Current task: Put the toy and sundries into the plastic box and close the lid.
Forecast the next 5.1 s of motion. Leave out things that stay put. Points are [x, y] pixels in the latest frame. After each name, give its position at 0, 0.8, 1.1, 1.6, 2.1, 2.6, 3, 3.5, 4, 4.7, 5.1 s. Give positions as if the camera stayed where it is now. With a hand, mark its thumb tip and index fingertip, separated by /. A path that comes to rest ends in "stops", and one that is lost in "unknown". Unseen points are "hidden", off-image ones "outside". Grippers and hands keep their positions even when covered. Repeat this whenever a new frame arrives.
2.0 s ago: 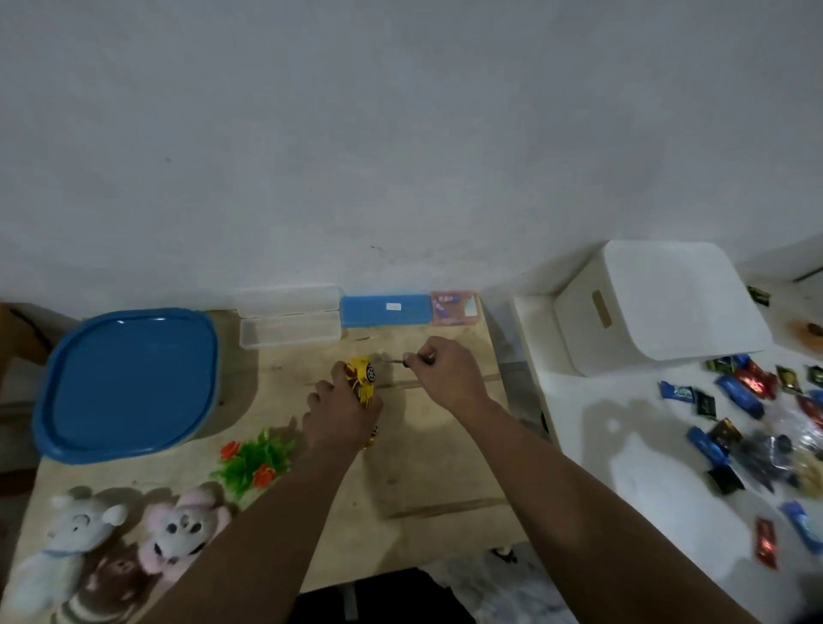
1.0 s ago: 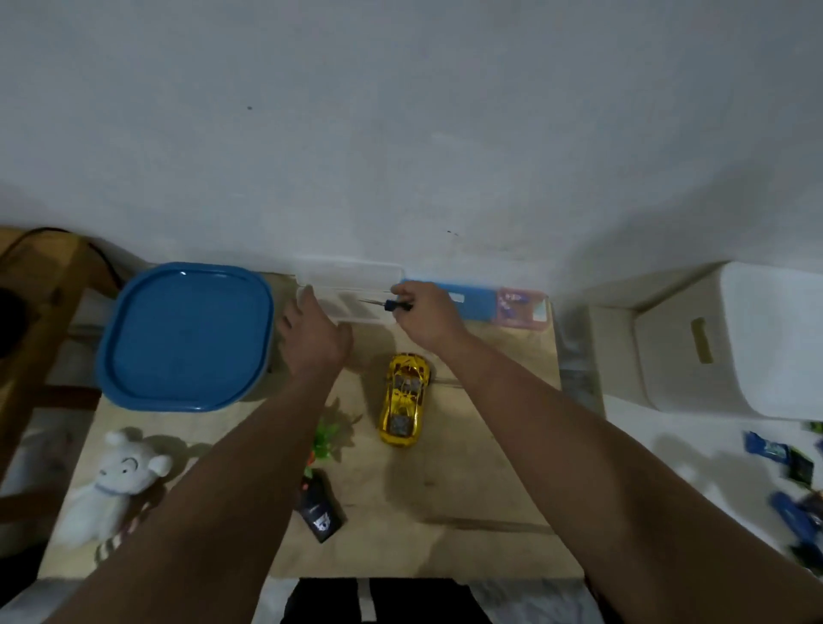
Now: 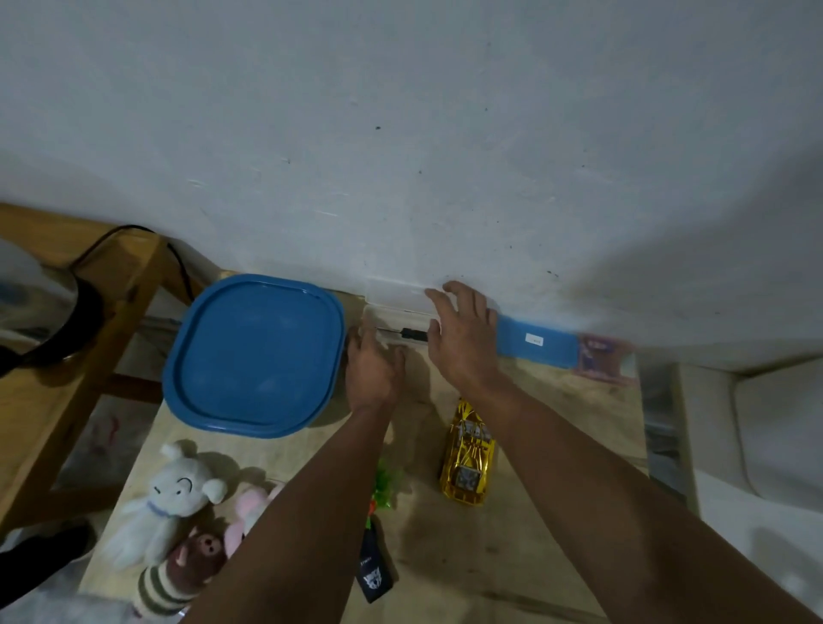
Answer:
clear hinged plastic case: [399, 316] [411, 332] [412, 328] [331, 361] stops
blue square lid: [255, 354] [255, 354] [255, 354] [255, 354] [250, 352] [230, 354] [211, 346] [310, 295] [407, 378] [341, 453] [341, 453]
left hand: [401, 347]/[365, 309] [390, 348]/[367, 324] [396, 361]/[372, 322] [268, 340]/[274, 328] [149, 393]/[160, 367] [155, 403]/[164, 376] [151, 387]/[166, 382] [170, 383]/[173, 389] [186, 388]/[190, 393] [180, 584]/[166, 457] [205, 589]/[195, 471]
right hand: [437, 326]/[434, 294] [437, 365]/[431, 346] [437, 382]/[430, 339] [378, 374]/[363, 344] [296, 430]/[271, 393] [276, 423]/[249, 407] [254, 407]/[250, 389] [370, 331]/[371, 296] [471, 397]/[505, 369] [215, 590]/[211, 545] [267, 622]/[262, 558]

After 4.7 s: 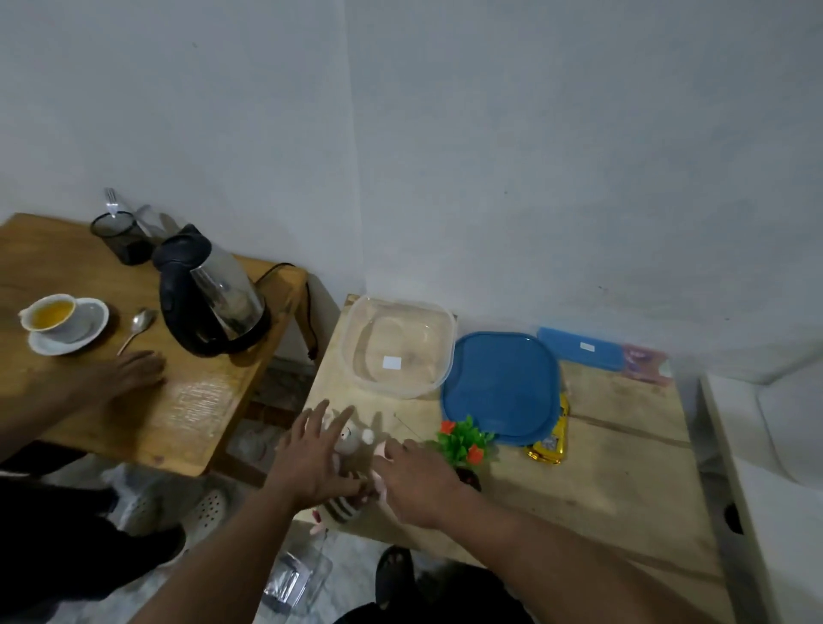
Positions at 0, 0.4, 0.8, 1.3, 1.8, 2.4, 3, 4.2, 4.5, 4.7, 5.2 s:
white plush dog: [347, 440] [340, 437] [326, 418] [348, 314] [375, 342] stops
brown striped plush toy: [342, 503] [354, 489] [334, 451] [366, 338] [400, 369] stops
pink plush toy: [381, 473] [390, 467] [379, 471] [405, 337] stops
small potted artificial plant: [464, 441] [464, 441] [464, 441] [464, 441] [464, 441] [444, 453] [434, 320] [426, 350] stops
black remote control: [469, 481] [469, 481] [469, 481] [469, 481] [469, 481] [469, 481] [469, 481] [469, 481] [469, 481] [459, 494] [452, 395]
left hand: [370, 481]/[348, 404] [370, 504]/[361, 419] [353, 469]/[338, 392] [387, 349]/[351, 296] [361, 338]/[341, 323] [342, 360]/[336, 342] [344, 359]/[338, 341] [344, 362]/[335, 347] [342, 364]/[336, 352] [343, 363]/[338, 353] [343, 344]/[333, 341]
right hand: [389, 492]/[381, 464] [408, 540]/[396, 499] [390, 490]/[381, 456] [404, 355]/[408, 317] [443, 404]/[444, 384] [464, 461]/[447, 431] [421, 332]/[429, 308] [435, 339]/[445, 327] [450, 472]/[460, 460] [459, 488]/[463, 470] [433, 405]/[446, 385]

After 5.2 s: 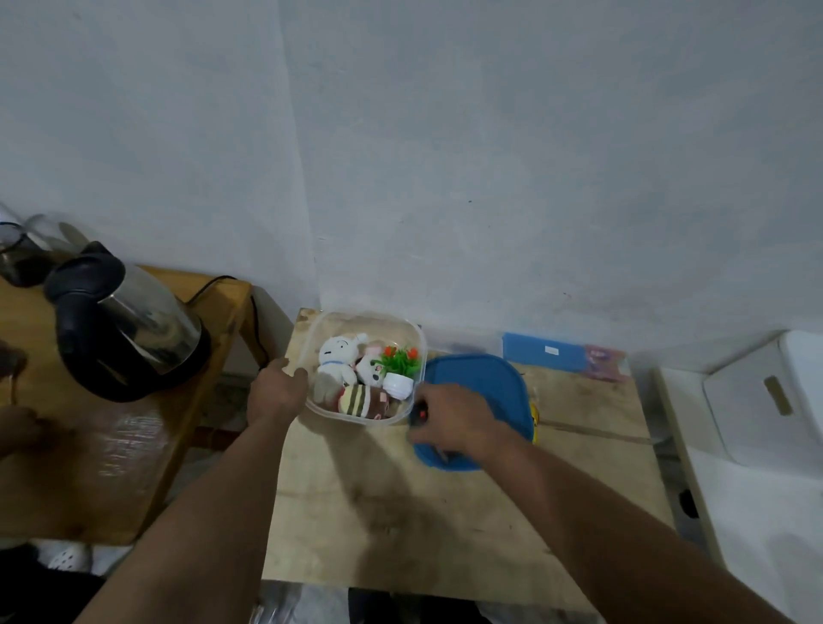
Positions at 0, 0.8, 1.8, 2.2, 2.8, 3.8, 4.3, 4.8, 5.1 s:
blue square lid: [478, 407] [478, 407] [478, 407] [478, 407] [468, 413] [389, 348] [348, 355] [353, 362] [354, 363]
black remote control: [426, 422] [392, 328] [378, 330] [385, 335] [385, 335] hidden hidden hidden hidden
left hand: [299, 371]/[288, 366] [321, 335]/[324, 334] [341, 339]/[342, 350] [315, 350]/[314, 326] [292, 385]/[292, 384] [293, 387]/[290, 374] [284, 378]/[301, 380] [294, 375]/[297, 377] [300, 369]/[292, 364]
right hand: [406, 436]/[418, 411] [411, 334]/[401, 325] [391, 342]/[386, 332] [431, 335]/[423, 326] [496, 397]/[513, 374] [337, 372]/[347, 362] [326, 407]/[313, 389] [325, 422]/[332, 398] [378, 376]/[404, 341]

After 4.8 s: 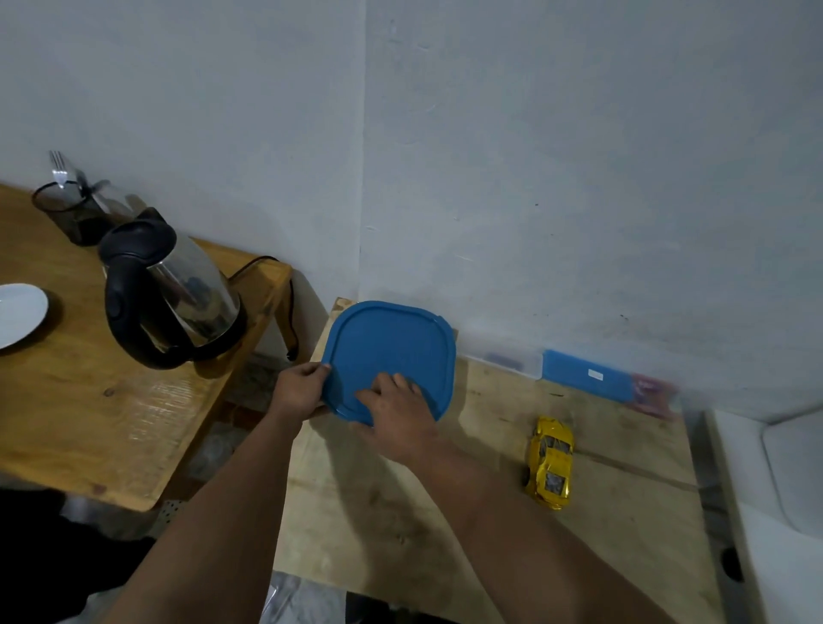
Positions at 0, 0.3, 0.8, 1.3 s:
left hand: [325, 366]/[328, 368] [333, 360]/[325, 353] [339, 359]/[329, 325] [344, 356]/[333, 321]
right hand: [353, 418]/[361, 394] [411, 378]/[441, 345] [428, 375]/[449, 348] [437, 370]/[452, 343]

